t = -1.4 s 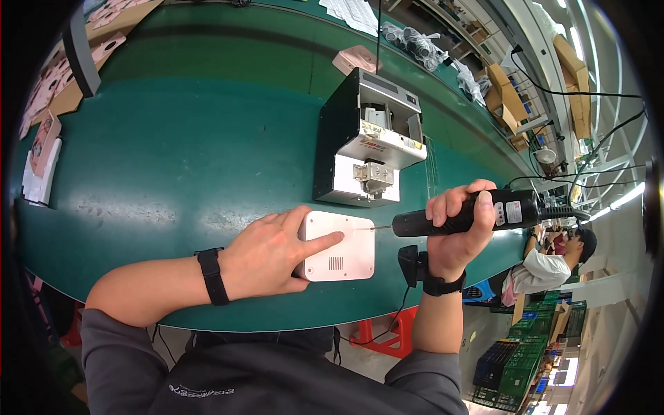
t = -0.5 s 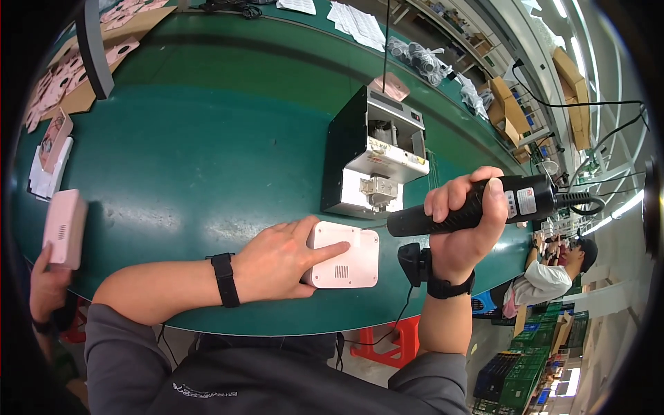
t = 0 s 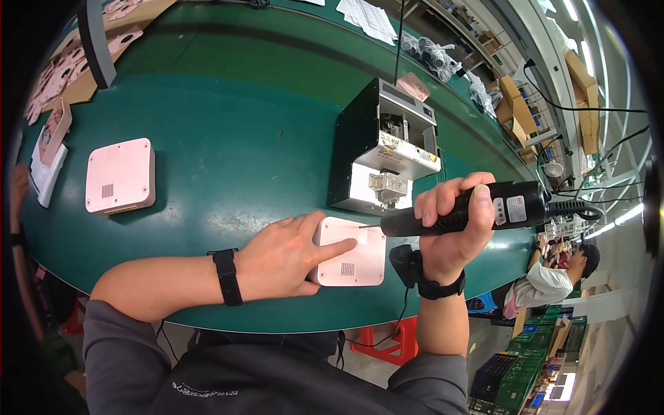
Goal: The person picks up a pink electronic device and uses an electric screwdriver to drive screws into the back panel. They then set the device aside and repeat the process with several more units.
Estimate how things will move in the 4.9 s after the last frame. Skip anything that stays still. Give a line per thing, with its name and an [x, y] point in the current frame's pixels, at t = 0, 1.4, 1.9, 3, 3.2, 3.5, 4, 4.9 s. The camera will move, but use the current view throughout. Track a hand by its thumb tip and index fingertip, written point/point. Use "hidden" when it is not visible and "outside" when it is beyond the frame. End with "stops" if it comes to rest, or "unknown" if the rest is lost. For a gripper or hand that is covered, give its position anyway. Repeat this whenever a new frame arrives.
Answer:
black electric screwdriver: [465, 212] [453, 219] [440, 219] [492, 275] [489, 279] [477, 274] [502, 235] [498, 198]
pink electronic device: [350, 252] [350, 253] [353, 254] [347, 246] [348, 248] [347, 247] [345, 236] [347, 238]
left hand: [318, 284]/[354, 245] [317, 282]/[353, 244] [317, 281]/[355, 244] [310, 276]/[348, 236] [311, 276]/[349, 237] [310, 276]/[349, 235] [306, 269]/[346, 228] [307, 267]/[346, 226]
right hand: [484, 190]/[466, 185] [487, 199]/[456, 172] [459, 196]/[437, 179] [524, 262]/[507, 243] [518, 269]/[501, 250] [496, 262]/[482, 249] [528, 215]/[513, 200] [526, 169]/[504, 158]

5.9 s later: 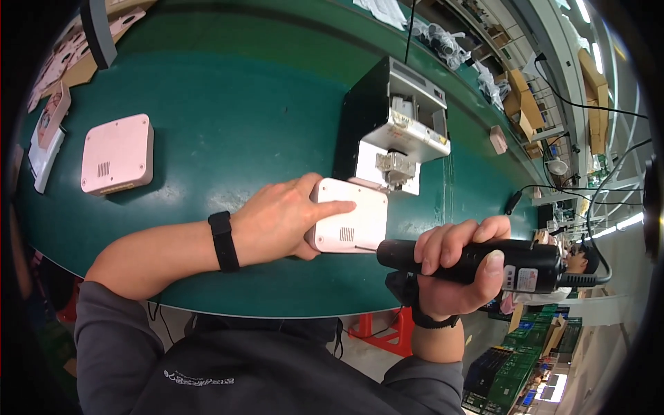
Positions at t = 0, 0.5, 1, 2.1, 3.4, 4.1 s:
black electric screwdriver: [469, 261] [472, 250] hidden [481, 275] [465, 209] [455, 215]
pink electronic device: [350, 217] [358, 221] [363, 229] [350, 219] [263, 197] [280, 16]
pink electronic device: [117, 155] [117, 155] [117, 155] [117, 155] [117, 155] [137, 184]
left hand: [309, 249]/[350, 205] [317, 251]/[356, 209] [327, 256]/[363, 211] [315, 247]/[358, 207] [227, 174]/[263, 194] [139, 228]/[141, 166]
right hand: [501, 257]/[482, 231] [538, 229]/[521, 211] unknown

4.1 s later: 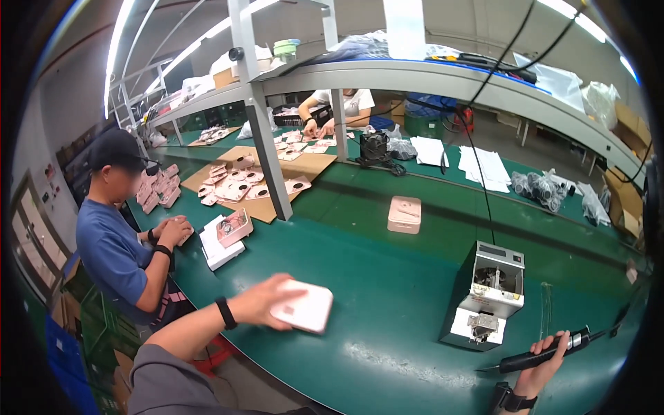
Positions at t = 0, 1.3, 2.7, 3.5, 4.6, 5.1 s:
black electric screwdriver: [542, 354] [535, 300] [511, 325] [537, 303] [508, 320] [544, 304]
pink electronic device: [302, 306] [422, 362] [421, 361] [437, 366] [440, 363] [451, 369]
left hand: [291, 331]/[308, 297] [392, 379]/[428, 354] [392, 380]/[427, 353] [407, 384]/[444, 358] [407, 382]/[444, 358] [416, 388]/[455, 362]
right hand: [569, 333]/[560, 334] [544, 269]/[536, 272] [517, 305]/[514, 306] [543, 275]/[537, 276] [525, 297]/[515, 294] [554, 277]/[547, 276]

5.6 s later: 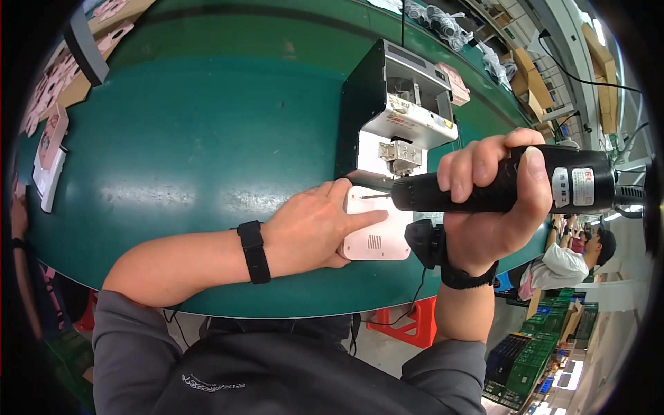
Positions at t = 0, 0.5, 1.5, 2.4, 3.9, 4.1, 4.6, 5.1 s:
black electric screwdriver: [500, 185] [477, 181] [505, 144] [482, 237] [456, 264] [448, 259] [459, 261] [515, 159]
pink electronic device: [377, 224] [369, 220] [331, 225] [323, 215] [310, 218] [308, 214] [315, 216] [321, 218]
left hand: [341, 253]/[381, 213] [340, 255]/[380, 216] [293, 250]/[330, 203] [294, 246]/[333, 200] [292, 243]/[333, 200] [292, 243]/[332, 197] [292, 248]/[332, 201] [293, 250]/[332, 201]
right hand: [539, 157]/[509, 130] [506, 158]/[481, 138] [523, 115]/[504, 113] [497, 223]/[483, 205] [504, 263]/[489, 207] [495, 271]/[481, 213] [478, 258]/[464, 216] [543, 127]/[520, 119]

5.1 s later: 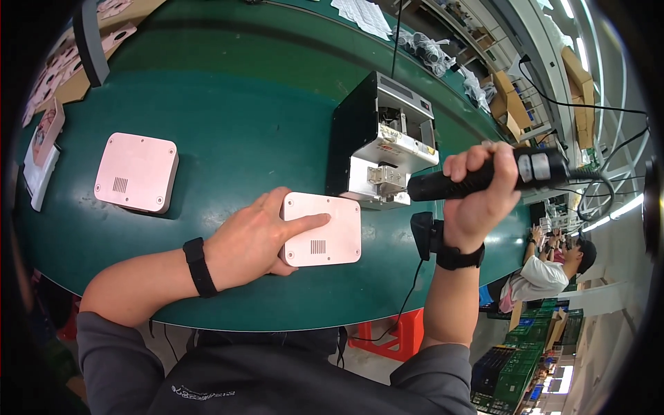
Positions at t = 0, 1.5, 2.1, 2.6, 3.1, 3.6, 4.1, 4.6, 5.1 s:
black electric screwdriver: [488, 176] [471, 236] [435, 208] [417, 204] [414, 205] [432, 212] [490, 212] [483, 190] [467, 206]
pink electronic device: [321, 229] [289, 249] [279, 125] [358, 31] stops
pink electronic device: [136, 172] [136, 172] [136, 172] [136, 172] [123, 169] [233, 238] [319, 242] [325, 240] [328, 237]
left hand: [285, 264]/[323, 218] [290, 278]/[314, 221] [224, 127]/[272, 154] [209, 203]/[181, 147] [129, 225]/[119, 143] [214, 282]/[234, 218] [292, 280]/[323, 224] [298, 274]/[330, 221] [297, 271]/[333, 220]
right hand: [512, 147]/[493, 141] [529, 211]/[496, 194] [461, 192]/[448, 194] [446, 191]/[436, 194] [441, 185]/[429, 188] [466, 195]/[449, 194] [515, 192]/[498, 182] [507, 168]/[488, 157] [488, 191]/[471, 180]

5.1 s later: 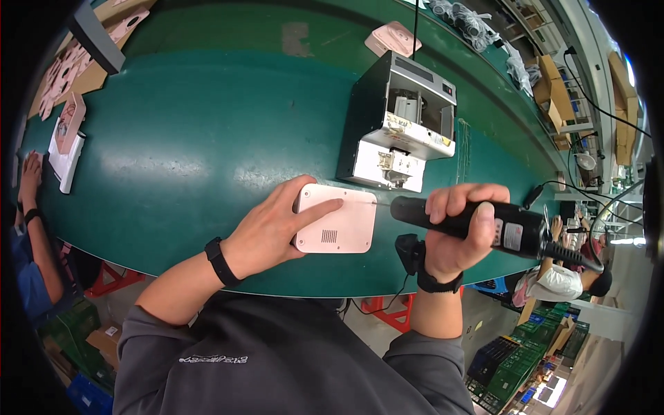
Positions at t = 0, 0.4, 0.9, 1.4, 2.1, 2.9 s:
black electric screwdriver: [469, 221] [466, 221] [498, 209] [472, 218] [447, 206] hidden
pink electronic device: [335, 219] [333, 220] [347, 217] [346, 220] [349, 224] hidden
left hand: [304, 246]/[340, 204] [306, 246]/[339, 203] [314, 242]/[353, 202] [317, 245]/[354, 204] [325, 241]/[360, 205] [322, 254]/[353, 198]
right hand: [495, 211]/[481, 192] [489, 212]/[475, 192] [536, 201]/[519, 177] [502, 209]/[483, 183] [465, 193]/[465, 178] [475, 199]/[479, 196]

